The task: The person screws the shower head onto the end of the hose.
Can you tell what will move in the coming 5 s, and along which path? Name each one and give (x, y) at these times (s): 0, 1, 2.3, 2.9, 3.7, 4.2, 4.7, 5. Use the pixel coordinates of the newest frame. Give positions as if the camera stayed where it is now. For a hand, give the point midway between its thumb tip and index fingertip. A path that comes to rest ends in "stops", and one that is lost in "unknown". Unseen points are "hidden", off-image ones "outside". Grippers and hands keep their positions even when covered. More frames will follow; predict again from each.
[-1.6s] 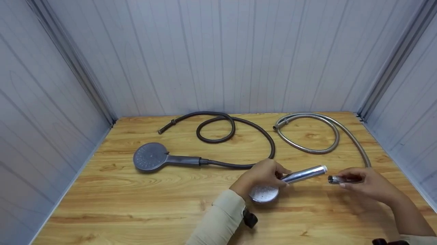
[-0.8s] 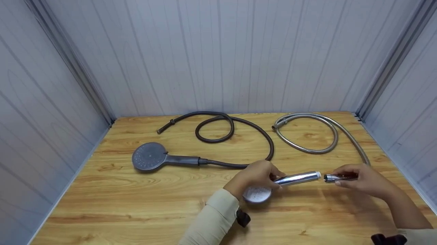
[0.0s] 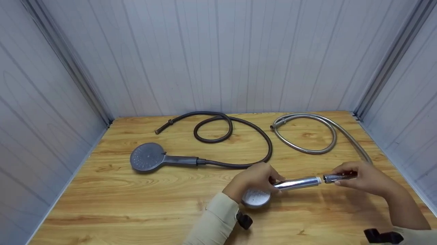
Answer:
right hand: (331, 178) (330, 176) (325, 174) (322, 177) stops

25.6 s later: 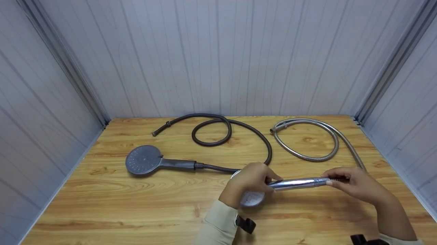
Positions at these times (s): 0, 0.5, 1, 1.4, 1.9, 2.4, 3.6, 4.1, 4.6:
chrome shower head: (277, 186) (277, 185) (277, 186) (279, 187) (281, 188) (284, 190) (293, 187) (295, 186) (297, 184)
left hand: (275, 184) (275, 184) (276, 185) (278, 187) (280, 189) (283, 190) (292, 187) (293, 186) (295, 184)
right hand: (323, 178) (319, 179) (320, 181) (322, 181) (325, 185) (329, 185) (337, 184) (337, 183) (339, 179)

